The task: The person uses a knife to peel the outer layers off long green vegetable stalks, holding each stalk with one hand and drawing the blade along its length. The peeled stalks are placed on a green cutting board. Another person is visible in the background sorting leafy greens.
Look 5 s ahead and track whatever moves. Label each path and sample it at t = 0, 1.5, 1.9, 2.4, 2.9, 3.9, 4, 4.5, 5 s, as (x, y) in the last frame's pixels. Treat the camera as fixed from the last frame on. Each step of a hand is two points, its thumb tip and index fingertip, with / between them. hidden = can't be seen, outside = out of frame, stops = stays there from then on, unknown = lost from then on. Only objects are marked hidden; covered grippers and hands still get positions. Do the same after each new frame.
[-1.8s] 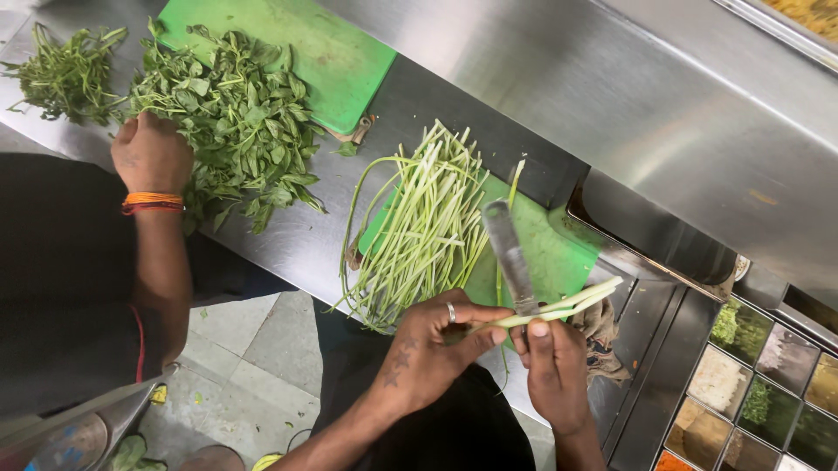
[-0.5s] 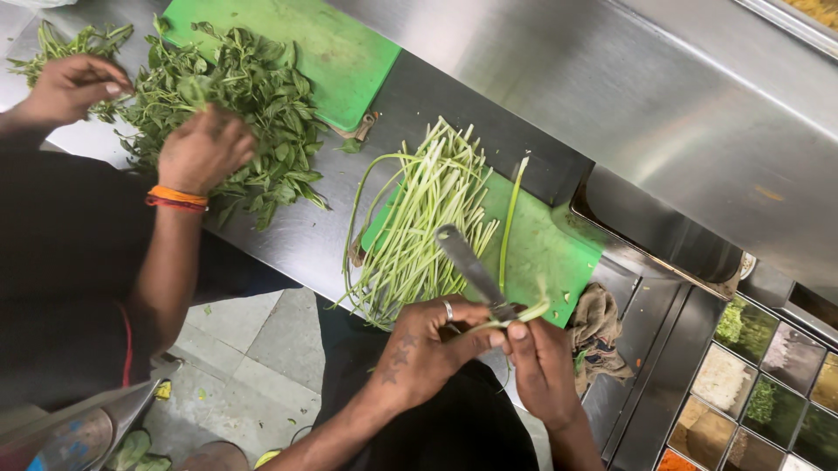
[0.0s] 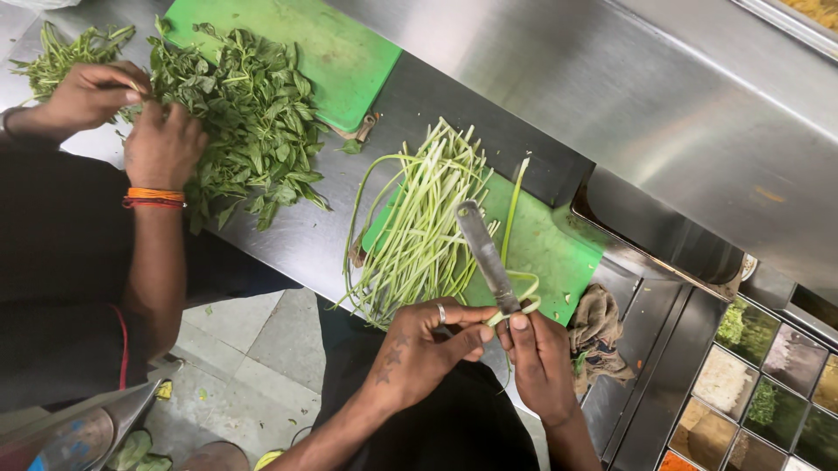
kitchen knife: (491, 268) hidden (416, 449) (437, 357) (530, 268) (526, 278) (542, 242) (576, 241) (599, 236)
long green vegetable stalk: (503, 314) (449, 291) (421, 290) (439, 233) (429, 295) (483, 324) (476, 305) (432, 199) (497, 300)
left hand: (487, 333)/(496, 312) (464, 185)/(490, 185) (410, 166)/(423, 165) (437, 197)/(469, 208) (477, 302)/(483, 290) (520, 336)/(522, 327) (503, 311)/(510, 305) (449, 199)/(441, 165) (501, 315)/(515, 278)
right hand: (517, 314)/(505, 340) (430, 454)/(457, 450) (475, 456)/(466, 432) (471, 392)/(483, 380) (541, 329)/(546, 353) (542, 328)/(521, 310) (545, 315)/(529, 321) (568, 307)/(542, 322) (552, 325)/(547, 321)

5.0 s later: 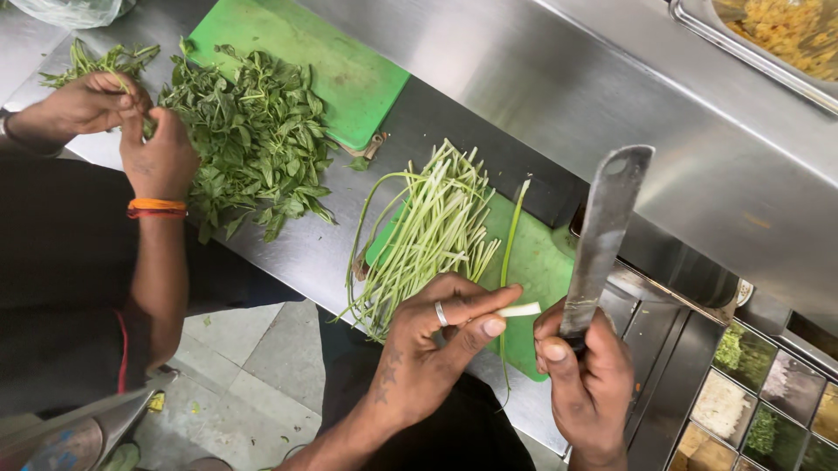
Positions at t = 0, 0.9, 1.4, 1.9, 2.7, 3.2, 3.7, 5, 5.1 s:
kitchen knife: (596, 255) (512, 277) (526, 265) (573, 276) (512, 266) (513, 262) (473, 266) (509, 321) (518, 299)
long green vegetable stalk: (498, 314) (484, 338) (519, 326) (519, 329) (502, 325) (513, 320) (506, 315) hidden hidden
long green vegetable stalk: (504, 272) (504, 272) (504, 272) (504, 272) (504, 272) (504, 272) (504, 272) (471, 206) (476, 217)
left hand: (501, 329)/(515, 293) (510, 349)/(518, 324) (516, 339)/(526, 318) (513, 343)/(521, 324) (513, 336)/(517, 311) (506, 336)/(509, 313) (488, 324)/(496, 316) (480, 187)/(493, 171) (481, 210)/(493, 192)
right hand: (551, 340)/(546, 336) (525, 337)/(531, 325) (543, 328)/(531, 328) (535, 332)/(551, 324) (538, 322)/(529, 335) (533, 318)/(522, 342) (513, 319)/(500, 344) (482, 372)/(493, 373) (516, 355)/(507, 356)

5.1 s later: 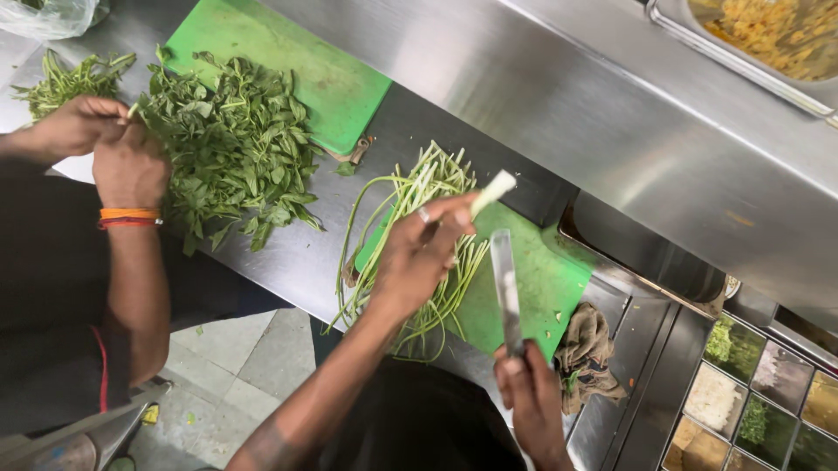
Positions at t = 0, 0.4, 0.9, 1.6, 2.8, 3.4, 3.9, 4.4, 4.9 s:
kitchen knife: (508, 301) (585, 289) (523, 295) (519, 274) (459, 273) (473, 264) (483, 259) (448, 275) (473, 264)
long green vegetable stalk: (458, 225) (485, 347) (506, 350) (496, 337) (485, 331) (358, 358) (479, 315) (472, 319) (472, 324)
left hand: (466, 216)/(478, 196) (476, 355)/(497, 333) (493, 356)/(511, 338) (490, 351)/(496, 330) (471, 346)/(477, 333) (455, 294)/(456, 288) (463, 334)/(464, 319) (462, 337)/(460, 320) (464, 338)/(469, 319)
right hand: (508, 358)/(499, 359) (523, 361)/(542, 337) (515, 356)/(515, 338) (530, 331)/(512, 350) (493, 337)/(485, 350) unknown

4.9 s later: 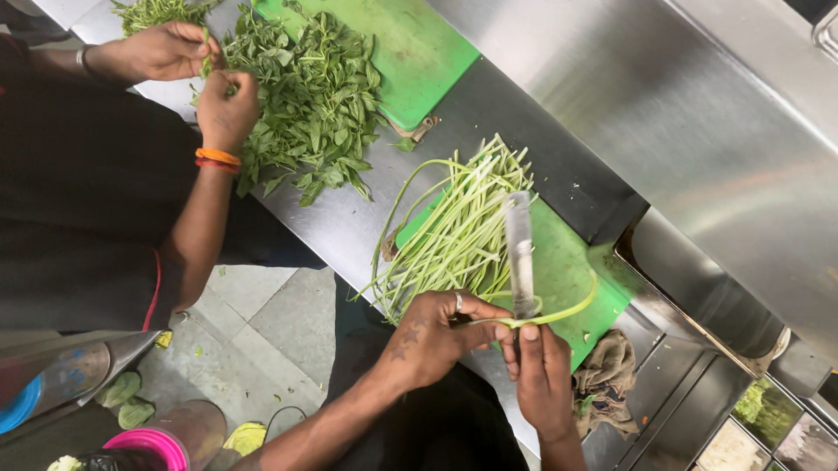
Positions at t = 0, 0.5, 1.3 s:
kitchen knife: (521, 264) (475, 284) hidden
long green vegetable stalk: (517, 322) (488, 349) (418, 227)
left hand: (501, 334)/(509, 317) (509, 254)/(532, 280) (431, 161)/(450, 166)
right hand: (529, 324)/(505, 341) (507, 338)/(494, 368) (485, 458)/(487, 454)

